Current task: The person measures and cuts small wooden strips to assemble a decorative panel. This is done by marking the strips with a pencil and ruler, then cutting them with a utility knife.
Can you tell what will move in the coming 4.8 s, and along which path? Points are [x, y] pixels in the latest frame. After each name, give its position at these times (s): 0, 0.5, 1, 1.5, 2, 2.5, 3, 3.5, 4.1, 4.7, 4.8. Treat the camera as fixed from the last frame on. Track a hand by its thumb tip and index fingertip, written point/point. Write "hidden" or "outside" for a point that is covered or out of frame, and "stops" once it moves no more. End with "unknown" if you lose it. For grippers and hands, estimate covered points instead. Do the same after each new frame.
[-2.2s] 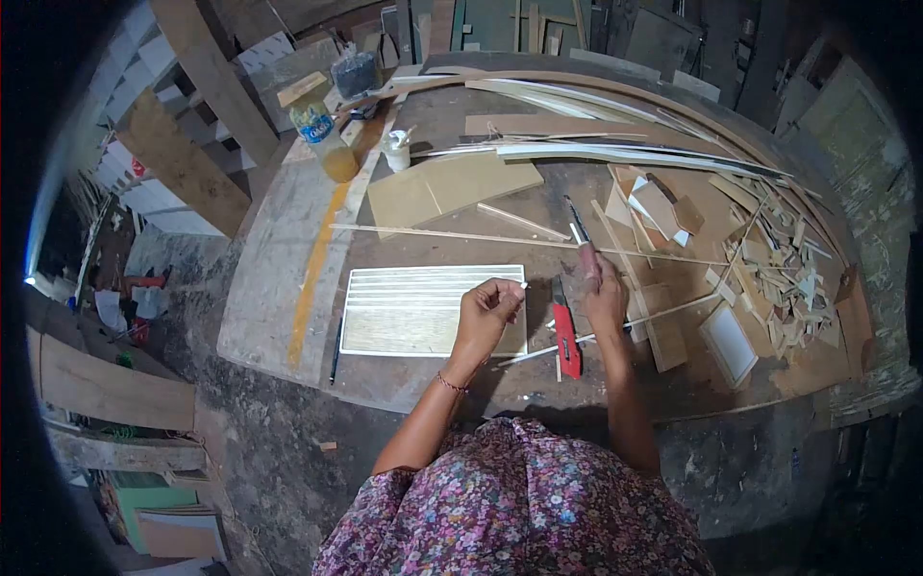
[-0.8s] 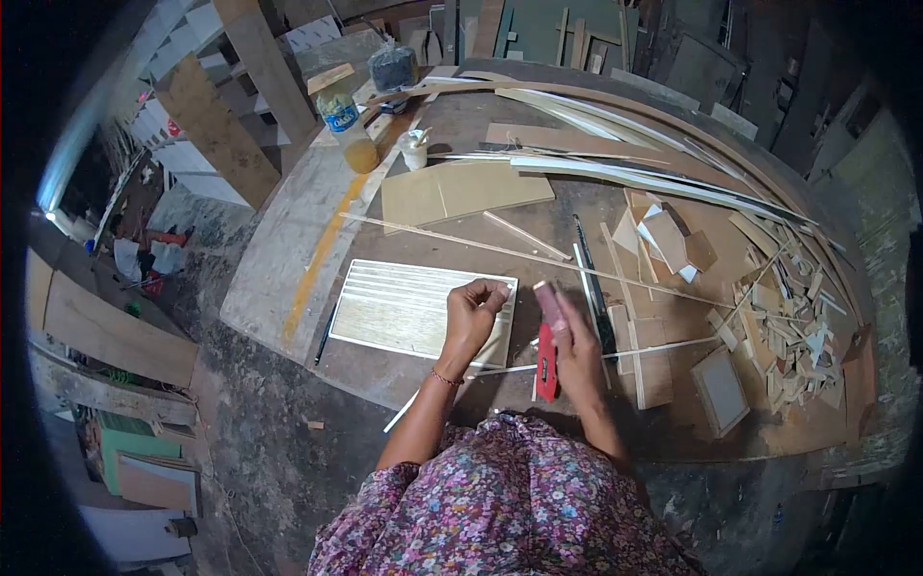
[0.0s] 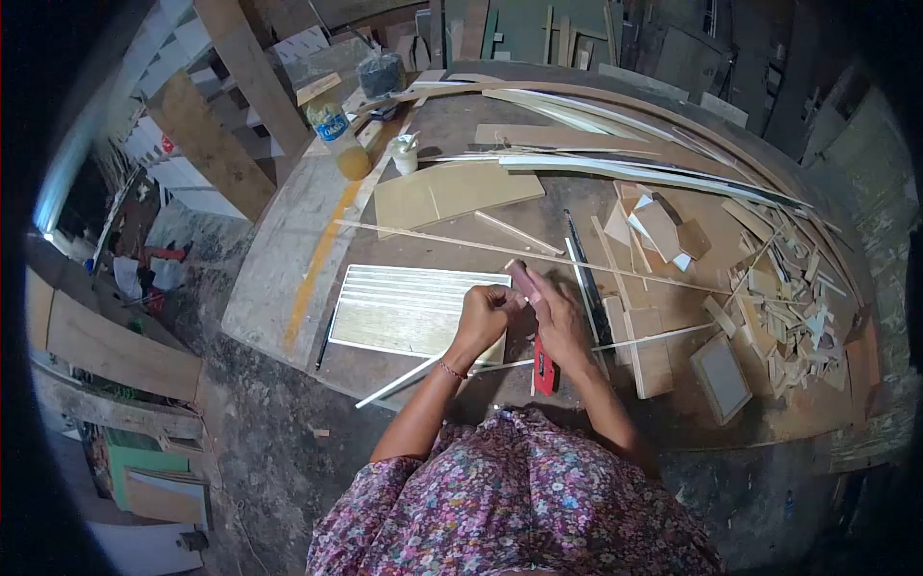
reddish sanding block: [524, 281] [548, 270] [566, 258] [535, 262] [507, 279] [521, 299] [512, 297] [538, 258] [541, 231] [498, 269] [493, 279]
thin pale wooden strip: [437, 359] [465, 357] [466, 346] [451, 352] [424, 356] [410, 346] [428, 358] [447, 354] [454, 328] stops
left hand: [516, 303]/[519, 305] [523, 290]/[527, 299] [524, 295]/[526, 295] [513, 303]/[516, 302] [492, 296]/[496, 296] [479, 282]/[480, 281] [484, 285]/[487, 285] [511, 298]/[507, 289] [491, 293]/[494, 289] stops
right hand: [537, 295]/[533, 271] [533, 290]/[542, 267] [548, 282]/[557, 263] [528, 288]/[528, 271] [520, 296]/[514, 265] [532, 308]/[527, 280] [521, 307]/[518, 277] [523, 279]/[531, 259] [533, 251]/[551, 212] [513, 291]/[508, 261] [506, 294]/[496, 268]

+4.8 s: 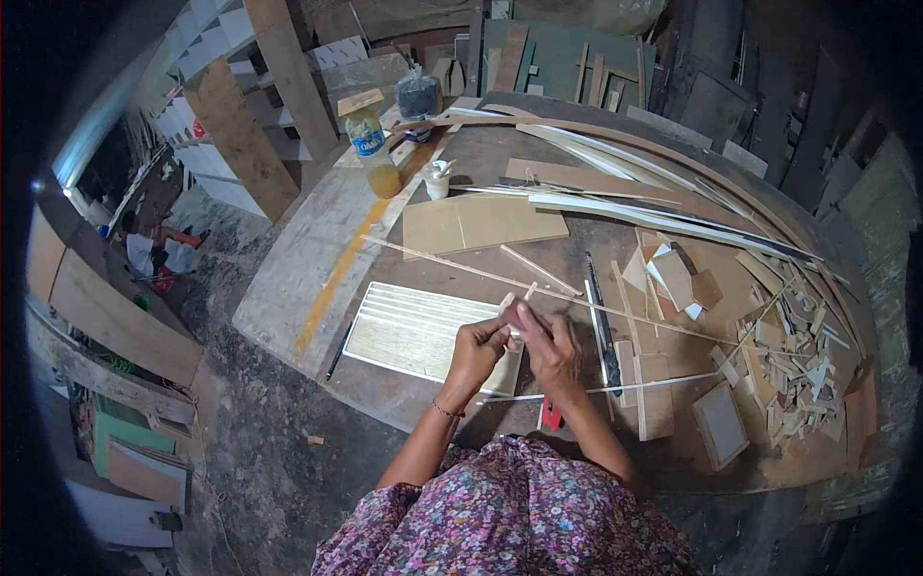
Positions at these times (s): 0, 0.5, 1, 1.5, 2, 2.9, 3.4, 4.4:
reddish sanding block: [518, 315] [524, 300] [524, 300] [506, 322] [525, 292] [514, 311] [561, 279] [523, 298]
thin pale wooden strip: [480, 360] [477, 374] [479, 380] [479, 373] [478, 377] [452, 378] [460, 364] [483, 349]
left hand: [510, 330]/[517, 319] [504, 338]/[511, 327] [500, 341]/[510, 328] [491, 346]/[505, 328] [497, 343]/[511, 327] [494, 336]/[494, 329] [494, 331]/[495, 330] [493, 336]/[501, 323]
right hand: [528, 331]/[523, 305] [533, 320]/[529, 291] [528, 322]/[528, 291] [519, 337]/[509, 314] [532, 318]/[528, 288] [521, 328]/[517, 299] [561, 295]/[570, 264] [519, 319]/[522, 290]

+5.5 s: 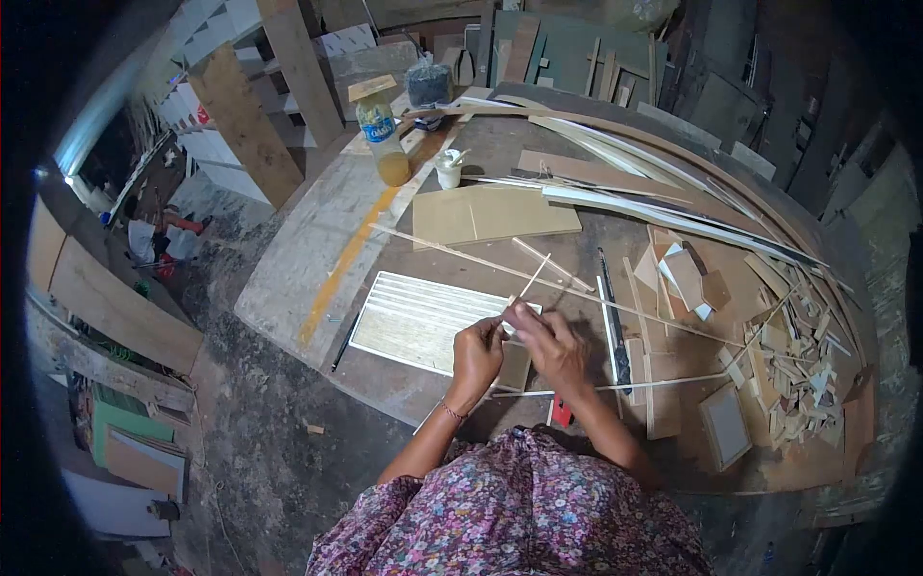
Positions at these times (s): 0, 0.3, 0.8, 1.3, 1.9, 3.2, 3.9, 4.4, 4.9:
reddish sanding block: [521, 317] [515, 318] [551, 287] [542, 291] [566, 282] [588, 265] [556, 279] [527, 311] [555, 291]
thin pale wooden strip: [489, 338] [493, 336] [504, 339] [507, 348] [512, 342] [525, 331] [509, 328] [510, 319] [518, 328]
left hand: [498, 329]/[500, 319] [502, 328]/[507, 322] [513, 335]/[517, 314] [509, 337]/[522, 317] [509, 347]/[522, 326] [523, 335]/[527, 321] [506, 334]/[508, 327] [507, 327]/[513, 328] [516, 334]/[523, 336]
right hand: [530, 330]/[526, 301] [530, 330]/[525, 305] [548, 307]/[551, 279] [543, 313]/[547, 282] [565, 299]/[569, 269] [564, 276]/[577, 273] [557, 291]/[561, 263] [534, 328]/[533, 300] [552, 309]/[555, 281]

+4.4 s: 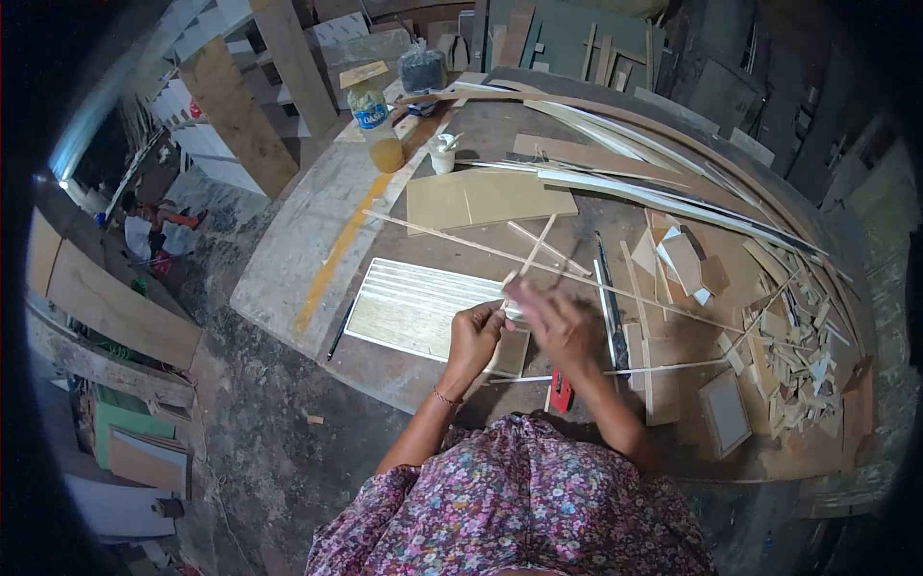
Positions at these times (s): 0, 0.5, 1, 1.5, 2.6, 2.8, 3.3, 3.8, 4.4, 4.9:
reddish sanding block: [522, 295] [551, 274] [570, 262] [567, 256] [522, 316] [552, 275] [531, 300] [529, 312] [549, 276] [524, 305]
thin pale wooden strip: [505, 304] [514, 313] [528, 308] [527, 305] [512, 306] [520, 308] [519, 308] [522, 311] [524, 308] [509, 303]
left hand: [503, 312]/[508, 313] [511, 319]/[519, 321] [523, 309]/[533, 308] [513, 322]/[522, 311] [502, 322]/[511, 307] [509, 325]/[520, 309] [506, 325]/[517, 308] [509, 332]/[521, 314] [515, 327]/[521, 314] [504, 319]/[505, 309]
right hand: [530, 312]/[528, 284] [548, 293]/[551, 264] [553, 271]/[568, 259] [542, 267]/[554, 260] [528, 326]/[527, 302] [548, 286]/[557, 260] [534, 310]/[537, 282] [530, 321]/[532, 297] [547, 291]/[553, 264] [529, 315]/[530, 290]

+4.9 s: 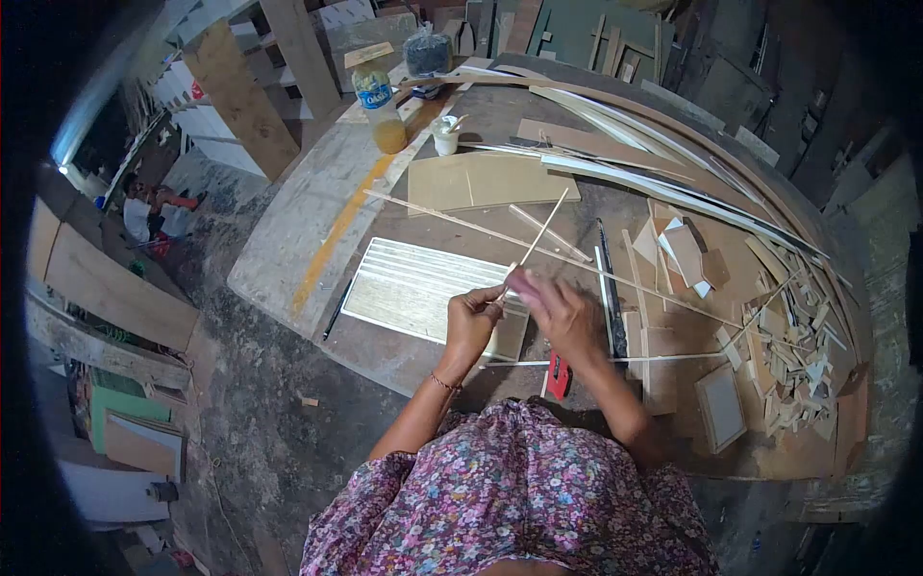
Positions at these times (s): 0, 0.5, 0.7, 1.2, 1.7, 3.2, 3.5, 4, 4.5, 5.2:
reddish sanding block: [525, 287] [545, 266] [527, 287] [558, 260] [523, 270] [524, 246] [521, 256] [499, 278] [521, 242] [545, 225]
thin pale wooden strip: [509, 285] [511, 286] [520, 283] [502, 259] [474, 255] [486, 309] [481, 311] [481, 308] [477, 301] [487, 310]
left hand: [504, 301]/[504, 291] [509, 300]/[509, 291] [513, 301]/[515, 294] [500, 286]/[504, 275] [491, 279]/[488, 266] [493, 294]/[503, 277] [488, 299]/[496, 272] [488, 296]/[492, 267] [479, 295]/[490, 267] [494, 285]/[509, 276]
right hand: [529, 297]/[531, 271] [545, 273]/[554, 248] [535, 293]/[538, 270] [532, 278]/[554, 261] [505, 292]/[516, 274] [519, 262]/[524, 229] [516, 271]/[519, 237] [508, 290]/[502, 260] [514, 262]/[516, 229] [537, 236]/[548, 206]

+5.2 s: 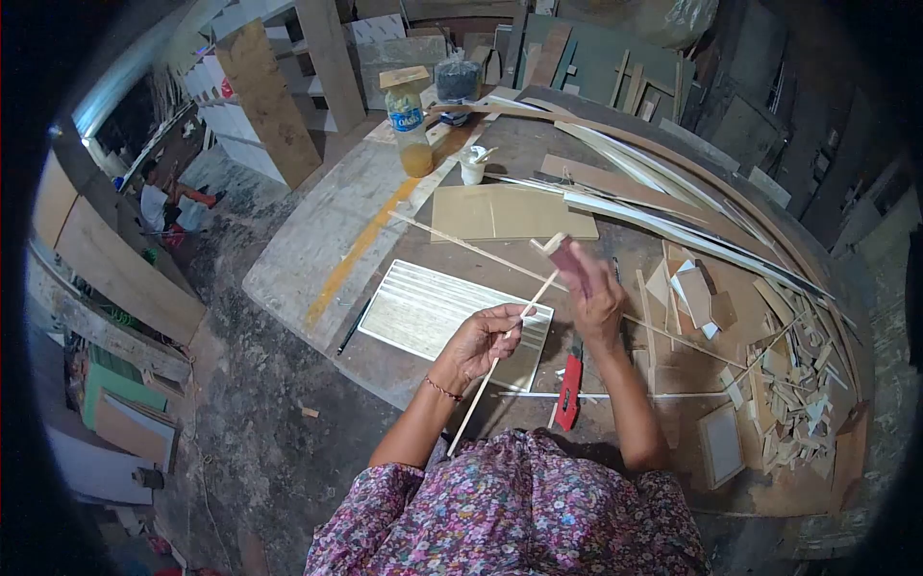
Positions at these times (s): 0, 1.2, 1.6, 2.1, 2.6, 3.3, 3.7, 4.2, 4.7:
reddish sanding block: [568, 264] [590, 289] [617, 314] [620, 321] stops
thin pale wooden strip: [508, 341] [486, 324] [444, 359] [519, 342] [581, 318] stops
red utility knife: [568, 389] [568, 389] [568, 389] [568, 389] [559, 378] [597, 347] [610, 346] [603, 348] [577, 356]
short pale wooden strip: hidden hidden [390, 368] [390, 368] [397, 363] [444, 314] [521, 286] stops
long thin wooden strip: [629, 396] [629, 396] [629, 396] [629, 396] [629, 396] [629, 396] [629, 396] [621, 396] [566, 401]
left hand: [516, 318]/[530, 310] [482, 329]/[489, 328] [462, 305]/[462, 294] [434, 307]/[432, 295] [412, 370]/[410, 360] [451, 327]/[454, 324] [527, 346]/[531, 336] [529, 393]/[532, 384] [451, 394]/[457, 387]
right hand: [561, 274]/[574, 246] [580, 291]/[589, 272] [603, 314]/[623, 295] [522, 342]/[521, 334] [558, 385]/[589, 366] [602, 364]/[624, 348] [620, 360]/[634, 346] [609, 366]/[623, 348] [574, 373]/[596, 346]

